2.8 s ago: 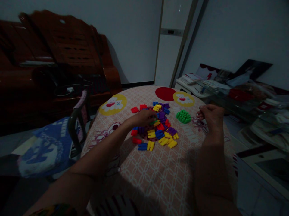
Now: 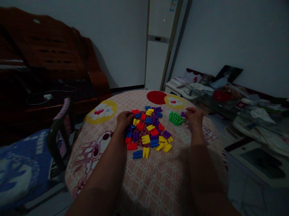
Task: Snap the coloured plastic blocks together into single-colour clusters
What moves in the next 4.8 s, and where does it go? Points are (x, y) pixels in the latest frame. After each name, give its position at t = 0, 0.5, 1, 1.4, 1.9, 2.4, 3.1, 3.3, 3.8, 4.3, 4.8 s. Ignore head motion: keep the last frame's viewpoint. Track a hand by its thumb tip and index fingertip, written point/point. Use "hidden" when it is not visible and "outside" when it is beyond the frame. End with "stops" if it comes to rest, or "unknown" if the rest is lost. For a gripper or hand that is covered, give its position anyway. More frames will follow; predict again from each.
purple plastic block: (183, 114) (191, 121) (189, 120) (189, 119) (189, 119) (189, 119) hidden hidden hidden hidden hidden
purple plastic block: hidden hidden hidden (160, 114) (165, 112) (193, 117) hidden hidden hidden hidden hidden
purple plastic block: (155, 122) (155, 122) (155, 122) (155, 122) (155, 122) (155, 122) (155, 122) (155, 122) (154, 122) (194, 113) (193, 118)
left hand: (131, 116)/(132, 114) (131, 116)/(132, 114) (131, 116)/(132, 114) (131, 116)/(132, 114) (131, 116)/(132, 114) (131, 116)/(132, 114) (146, 117)/(149, 115) (149, 123)/(151, 118) stops
right hand: (185, 113)/(185, 110) (192, 121)/(192, 119) (188, 120)/(190, 119) (163, 117)/(161, 112) (167, 115)/(163, 112) (194, 119)/(193, 115) (187, 113)/(186, 109) (176, 113)/(173, 111) (155, 126)/(152, 122) (196, 113)/(195, 110) (195, 117)/(192, 116)

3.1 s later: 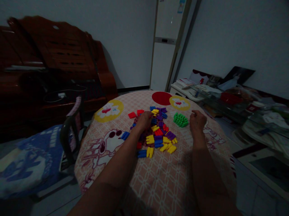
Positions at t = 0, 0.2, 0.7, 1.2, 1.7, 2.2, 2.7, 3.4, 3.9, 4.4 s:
purple plastic block: (160, 124) (160, 124) (159, 123) (200, 115) (199, 120) hidden hidden hidden hidden hidden
purple plastic block: (171, 136) (171, 136) (171, 136) (171, 136) (171, 136) (171, 136) (183, 127) (198, 117) (200, 123) hidden
left hand: (151, 117)/(154, 116) (153, 123)/(156, 119) (153, 122)/(155, 119) (152, 122)/(154, 118) (152, 122)/(154, 118) (151, 122)/(154, 118) (151, 118)/(154, 115) stops
right hand: (193, 115)/(191, 111) (181, 114)/(179, 112) (159, 127)/(156, 122) (202, 115)/(201, 112) (201, 120)/(198, 118) (195, 113)/(193, 111) (163, 133)/(161, 131) (199, 114)/(200, 117) (201, 122)/(201, 123) (199, 124)/(200, 123)

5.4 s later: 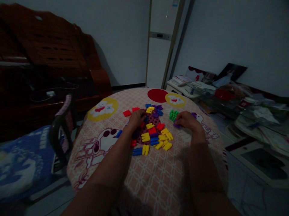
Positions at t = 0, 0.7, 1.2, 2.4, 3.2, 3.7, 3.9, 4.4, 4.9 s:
purple plastic block: (177, 125) (197, 118) hidden hidden hidden hidden hidden hidden hidden
purple plastic block: (154, 136) (154, 136) (154, 136) (166, 122) (198, 120) hidden hidden hidden hidden
purple plastic block: hidden hidden hidden hidden hidden (136, 133) (136, 133) (134, 132) (164, 124)
left hand: (145, 117)/(146, 114) (145, 117)/(147, 115) (145, 117)/(147, 115) (144, 116)/(146, 115) (144, 117)/(146, 115) (138, 113)/(140, 110) (129, 115)/(130, 114) (131, 118)/(131, 120) (131, 118)/(131, 120)
right hand: (177, 123)/(176, 123) (200, 118)/(200, 118) unknown

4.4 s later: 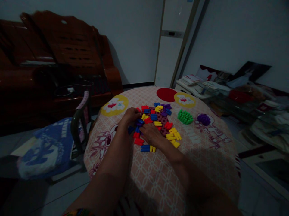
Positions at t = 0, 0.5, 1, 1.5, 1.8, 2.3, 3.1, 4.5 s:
purple plastic block: (142, 129) (172, 123) (201, 117) (202, 119) hidden hidden hidden hidden
purple plastic block: hidden hidden (139, 126) (139, 126) (139, 126) (136, 133) (152, 118) (164, 118)
left hand: (140, 115)/(139, 117) (140, 115)/(139, 117) (140, 115)/(139, 117) (140, 115)/(140, 116) (138, 112)/(138, 113) (135, 109)/(136, 109) (150, 119)/(150, 118) (163, 117)/(163, 113)
right hand: (142, 135)/(140, 132) (148, 126)/(147, 127) (203, 115)/(201, 113) (204, 121)/(201, 119) (194, 109)/(191, 107) (141, 141)/(133, 139) (155, 118)/(154, 116) (167, 115)/(166, 113)

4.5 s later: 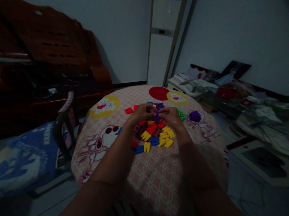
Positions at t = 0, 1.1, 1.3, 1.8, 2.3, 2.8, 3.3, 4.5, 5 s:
purple plastic block: (160, 106) (160, 106) (160, 106) (160, 110) (158, 114) (163, 112) (165, 111) (196, 118) hidden
left hand: (156, 116)/(155, 112) (144, 109)/(145, 108) (156, 106)/(158, 103) (158, 113)/(161, 112) (156, 116)/(158, 111) (162, 113)/(160, 110) (165, 113)/(163, 111) (162, 111)/(161, 110) (135, 106)/(136, 105)
right hand: (159, 114)/(159, 112) (201, 113)/(198, 112) (196, 110)/(194, 110) (190, 108)/(187, 109) (161, 114)/(158, 111) (165, 114)/(164, 110) (168, 114)/(167, 110) (196, 120)/(195, 119) (197, 114)/(197, 115)

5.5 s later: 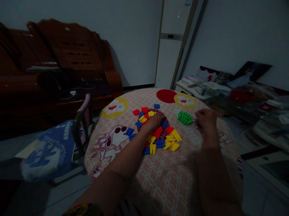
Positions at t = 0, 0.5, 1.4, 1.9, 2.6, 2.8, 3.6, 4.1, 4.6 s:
purple plastic block: (162, 119) (164, 115) (207, 113) (211, 122) hidden hidden hidden hidden hidden
purple plastic block: (158, 125) (158, 125) (158, 125) (158, 125) (158, 124) (159, 117) (211, 121) (211, 124) hidden
left hand: (161, 121)/(166, 119) (164, 117)/(164, 115) (168, 112)/(166, 109) (166, 112)/(165, 110) (158, 126)/(159, 124) (160, 119)/(159, 117) (167, 113)/(166, 111) (163, 112)/(163, 111) (155, 128)/(158, 127)
right hand: (196, 113)/(195, 114) (169, 119)/(168, 115) (210, 113)/(211, 111) (215, 122)/(214, 120) (198, 110)/(196, 110) (186, 111)/(185, 110) (214, 117)/(212, 118) (215, 125)/(213, 125) (205, 113)/(203, 113)

